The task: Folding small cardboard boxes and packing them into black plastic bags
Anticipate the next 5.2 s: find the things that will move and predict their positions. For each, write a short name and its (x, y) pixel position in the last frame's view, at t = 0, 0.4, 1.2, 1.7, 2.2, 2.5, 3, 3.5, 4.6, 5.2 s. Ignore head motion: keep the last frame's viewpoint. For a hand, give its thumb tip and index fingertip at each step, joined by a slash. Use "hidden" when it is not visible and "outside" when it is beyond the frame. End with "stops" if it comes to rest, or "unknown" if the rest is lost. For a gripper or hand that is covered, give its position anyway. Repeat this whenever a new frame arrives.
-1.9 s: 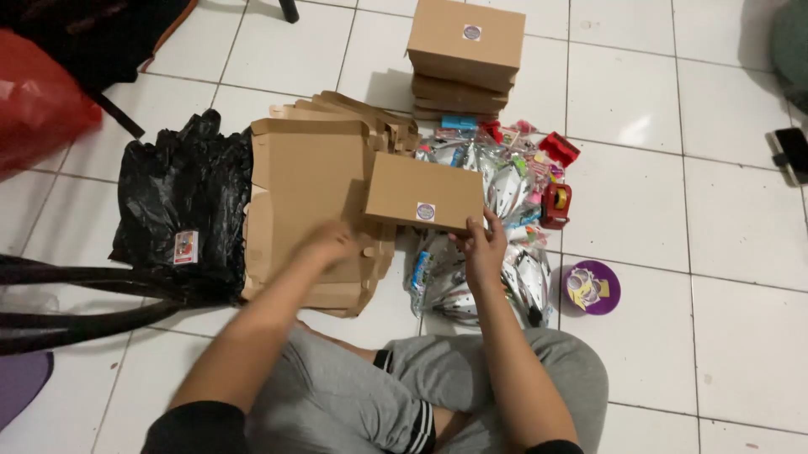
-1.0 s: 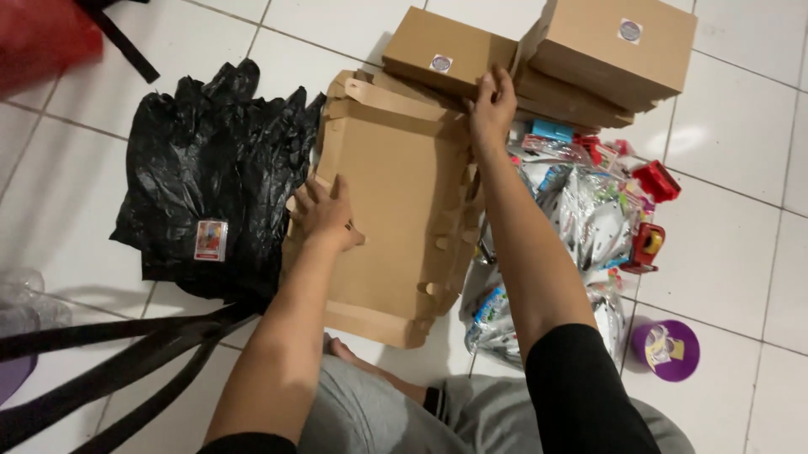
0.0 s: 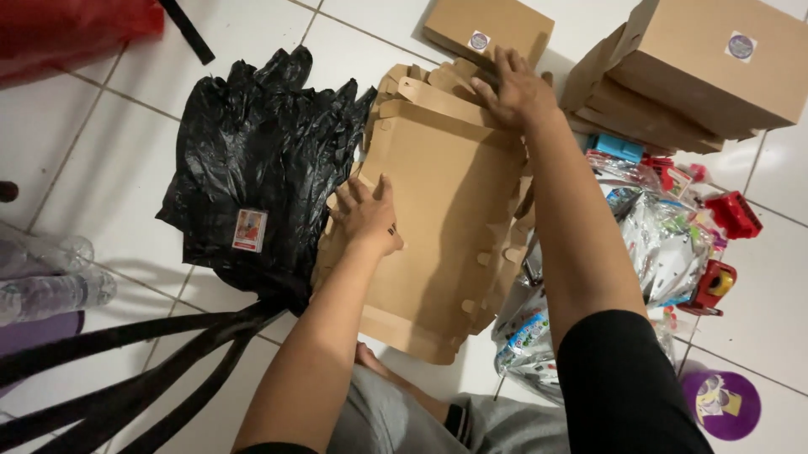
folded cardboard box with round sticker: (489, 30) (522, 47) (529, 46) stops
die-cut cardboard box blank: (427, 214) (427, 214) (427, 214) (437, 220) (431, 219) (433, 213) (437, 213) (438, 215) (455, 244) (470, 251)
stack of flat cardboard blanks: (427, 221) (427, 221) (427, 221) (437, 219) (431, 216) (432, 209) (438, 209) (439, 211) (446, 219) (454, 221)
left hand: (394, 244)/(382, 178) (396, 244)/(382, 175) (395, 238)/(355, 175) (382, 215)/(335, 185) (377, 214)/(333, 187) (376, 203)/(337, 186) (326, 188)/(279, 157) (336, 178)/(245, 157) (443, 310)/(424, 258) (438, 288)/(414, 253)
right hand: (476, 82)/(498, 47) (492, 83)/(533, 99) (450, 290)/(502, 269) (466, 280)/(516, 260) (468, 274)/(509, 254) (466, 271)/(507, 256) (468, 282)/(513, 266) (470, 284)/(513, 266) (467, 301)/(488, 287) (501, 291)/(504, 290)

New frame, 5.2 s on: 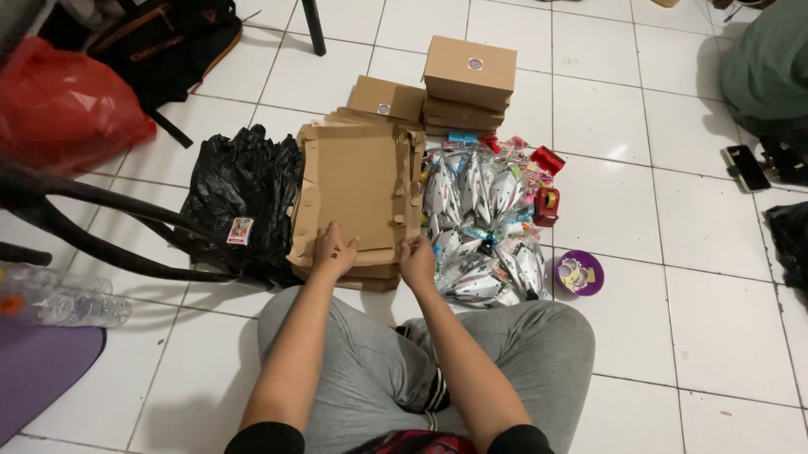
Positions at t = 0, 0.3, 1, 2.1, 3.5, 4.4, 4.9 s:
die-cut cardboard box blank: (359, 193) (357, 196) (353, 189) (349, 192) (444, 208) (445, 206) (452, 203)
left hand: (354, 238)/(337, 225) (373, 272)/(370, 257) (388, 244)/(379, 231) (369, 225)/(372, 217) (395, 236)/(390, 218) (385, 232)/(372, 218) (399, 241)/(394, 210)
right hand: (405, 244)/(407, 244) (401, 255)/(410, 253) (395, 243)/(394, 239) (412, 257)/(428, 238) (496, 264)/(494, 242) (481, 251)/(485, 250) (498, 240)/(497, 249)

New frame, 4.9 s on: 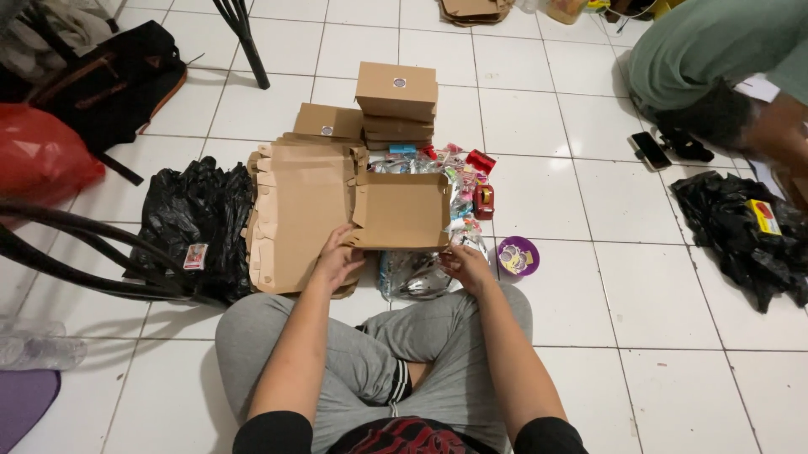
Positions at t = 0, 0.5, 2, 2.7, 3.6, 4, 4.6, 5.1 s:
die-cut cardboard box blank: (401, 211) (401, 215) (386, 217) (391, 209) (396, 205) (392, 202) stops
left hand: (354, 252)/(348, 223) (359, 245)/(351, 241) (372, 251)/(366, 256) (386, 253)/(380, 255) (377, 245)/(371, 255) (379, 245)/(382, 257) (369, 240)/(373, 257) (349, 238)/(345, 245)
right hand: (449, 241)/(449, 250) (438, 255)/(446, 257) (428, 278)/(436, 266) (433, 257)/(444, 259) (413, 250)/(418, 250) (386, 255)/(389, 253) (424, 245)/(430, 250) (445, 243)/(451, 238)

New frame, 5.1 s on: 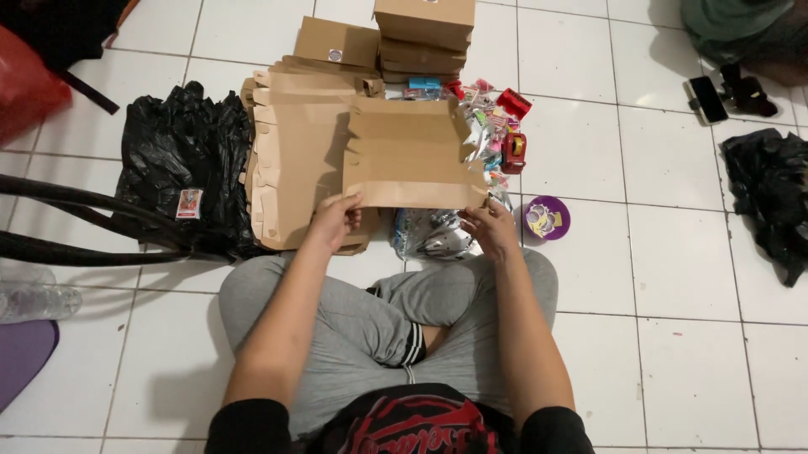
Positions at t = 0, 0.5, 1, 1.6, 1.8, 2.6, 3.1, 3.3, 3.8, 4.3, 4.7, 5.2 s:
die-cut cardboard box blank: (412, 154) (409, 176) (403, 182) (403, 184) (409, 189) (426, 182) (425, 173) (407, 174) (422, 187) (418, 180) (420, 177) (405, 163)
left hand: (361, 194)/(357, 202) (356, 174)/(367, 201) (353, 200)/(352, 183) (354, 204)/(356, 187) (357, 207)/(361, 190) (366, 179)/(383, 185) (348, 193)/(386, 178) (388, 195)/(379, 184) (395, 205)/(391, 193) (399, 216)/(392, 207) (397, 214)/(394, 215) (382, 197)/(383, 201)
right hand: (467, 208)/(474, 202) (460, 219)/(471, 219) (511, 199)/(491, 223) (479, 236)/(470, 201) (468, 228)/(466, 205) (478, 199)/(480, 222) (474, 205)/(474, 224) (451, 215)/(458, 230) (470, 198)/(473, 196) (462, 209)/(471, 209) (462, 210)/(476, 215) (449, 208)/(455, 199)

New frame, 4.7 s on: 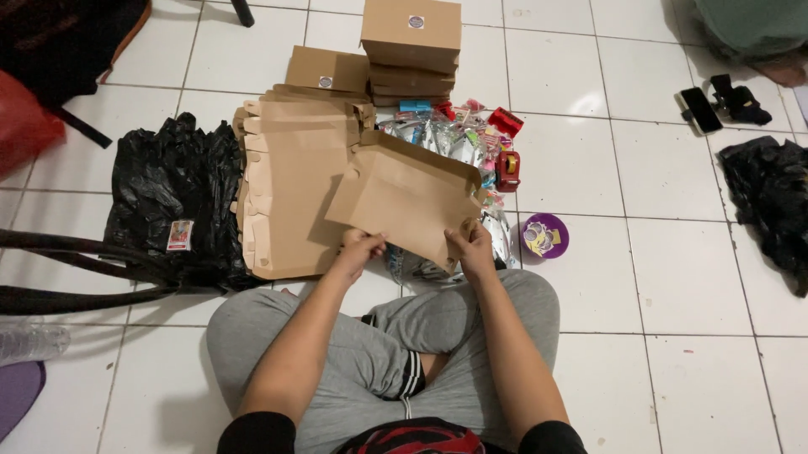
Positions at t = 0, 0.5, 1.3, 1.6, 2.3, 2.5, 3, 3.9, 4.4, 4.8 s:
die-cut cardboard box blank: (407, 198) (390, 185) (390, 202) (395, 200) (380, 183) (377, 187) (398, 208) (334, 218) (390, 192) (402, 185)
left hand: (385, 236)/(383, 237) (369, 220)/(370, 224) (384, 228)/(381, 236) (390, 229)/(386, 240) (315, 201)/(324, 188) (310, 199)/(318, 185) (327, 198)/(340, 187) (293, 222)/(291, 233) (390, 235)/(384, 227) (370, 216)/(369, 229)
right hand: (450, 229)/(465, 233) (436, 228)/(442, 218) (385, 237)/(388, 236) (409, 233)/(413, 233) (420, 236)/(418, 232) (433, 249)/(431, 222) (454, 227)/(455, 229) (390, 278)/(379, 262) (421, 234)/(423, 228) (437, 225)/(440, 221)

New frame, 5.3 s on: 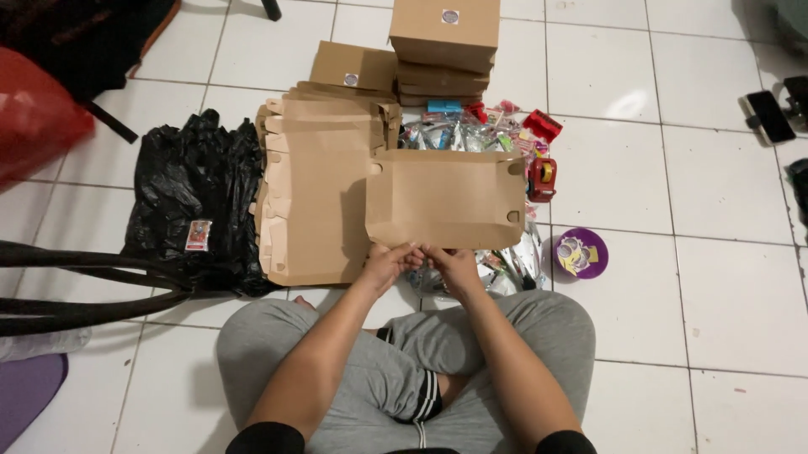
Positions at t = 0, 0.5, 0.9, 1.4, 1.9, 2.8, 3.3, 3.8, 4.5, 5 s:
die-cut cardboard box blank: (446, 199) (422, 175) (407, 185) (406, 230) (407, 246) (445, 235) (443, 178) (444, 180) (421, 180) (420, 178)
left hand: (413, 243)/(415, 247) (380, 218)/(389, 233) (351, 205)/(361, 197) (348, 201)/(349, 195) (352, 217)/(368, 211) (438, 285)/(421, 219) (391, 226)/(386, 232) (417, 244)/(409, 231) (411, 238)/(408, 240) (381, 219)/(381, 236)
right hand: (425, 247)/(430, 243) (465, 223)/(468, 225) (440, 242)/(447, 254) (451, 248)/(450, 238) (453, 246)/(434, 232) (479, 235)/(458, 247) (498, 225)/(516, 216) (447, 239)/(451, 235) (461, 237)/(462, 235) (455, 238)/(455, 236)

